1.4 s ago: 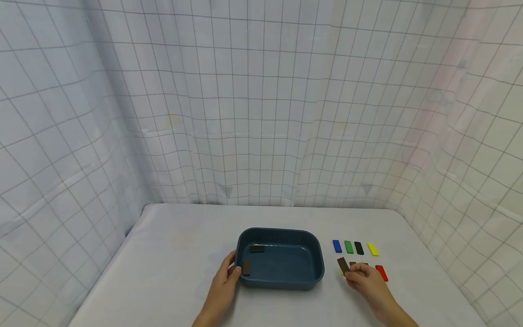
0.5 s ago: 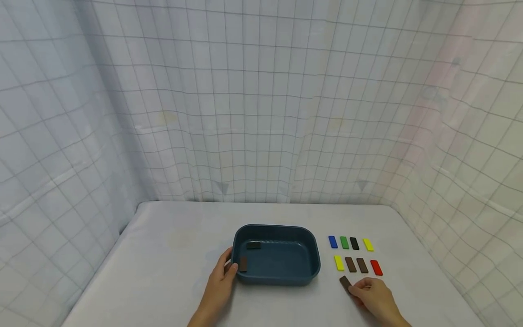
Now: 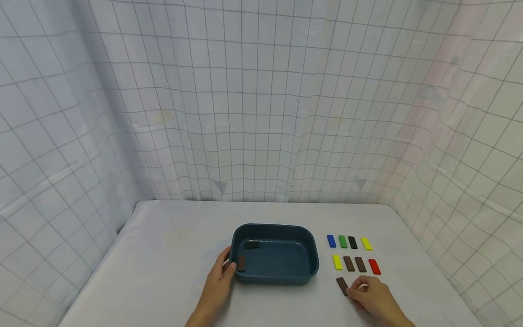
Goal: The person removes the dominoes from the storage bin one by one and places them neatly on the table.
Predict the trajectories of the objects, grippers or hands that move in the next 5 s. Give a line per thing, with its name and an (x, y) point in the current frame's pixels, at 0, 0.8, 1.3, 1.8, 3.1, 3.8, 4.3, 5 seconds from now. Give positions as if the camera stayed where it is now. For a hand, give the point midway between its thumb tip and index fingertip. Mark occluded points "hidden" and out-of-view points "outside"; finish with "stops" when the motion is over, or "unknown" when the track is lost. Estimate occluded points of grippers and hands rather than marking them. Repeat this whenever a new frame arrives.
right hand: (341, 292) (337, 287) (333, 275) (317, 260) (257, 238) (243, 242) (240, 247) (246, 240)

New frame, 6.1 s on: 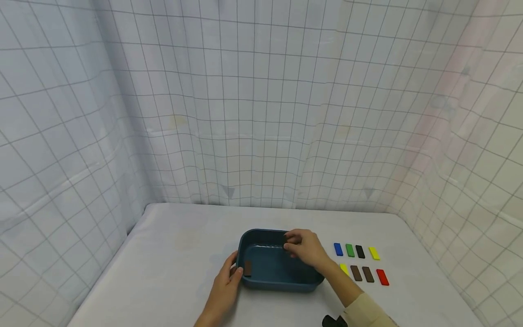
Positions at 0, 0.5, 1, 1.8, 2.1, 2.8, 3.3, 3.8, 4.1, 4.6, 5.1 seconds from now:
black domino: (286, 241) (305, 243) (318, 244) (342, 260) (353, 268) (364, 294) stops
right hand: (276, 242) (294, 244) (308, 243) (333, 255) (342, 265) (351, 290) (352, 293) (351, 289) (348, 278) (332, 265) (300, 254)

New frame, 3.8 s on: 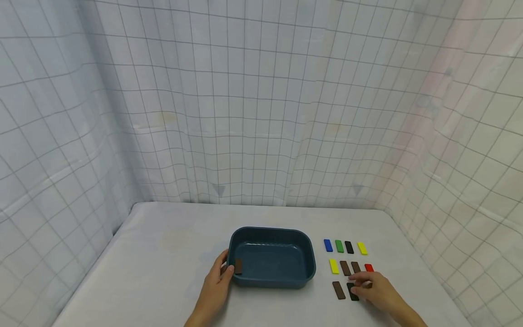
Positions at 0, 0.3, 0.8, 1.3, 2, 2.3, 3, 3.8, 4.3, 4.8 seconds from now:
brown domino: (239, 266) (239, 266) (239, 266) (239, 266) (239, 266) (239, 266) (239, 265) (244, 254) (246, 243) (264, 239)
right hand: (340, 284) (337, 273) (321, 261) (291, 251) (257, 249) (244, 250) (230, 263) (233, 252) (236, 242) (254, 236)

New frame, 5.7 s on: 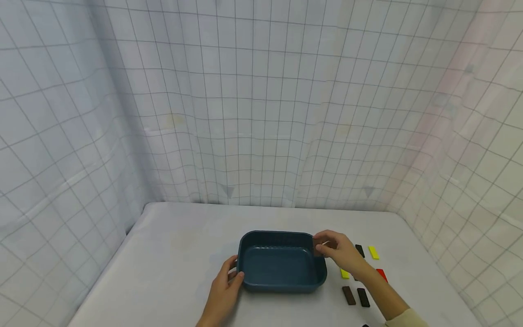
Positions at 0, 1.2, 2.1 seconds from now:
brown domino: (317, 248) (369, 285) (377, 300)
right hand: (306, 243) (356, 279) (362, 293)

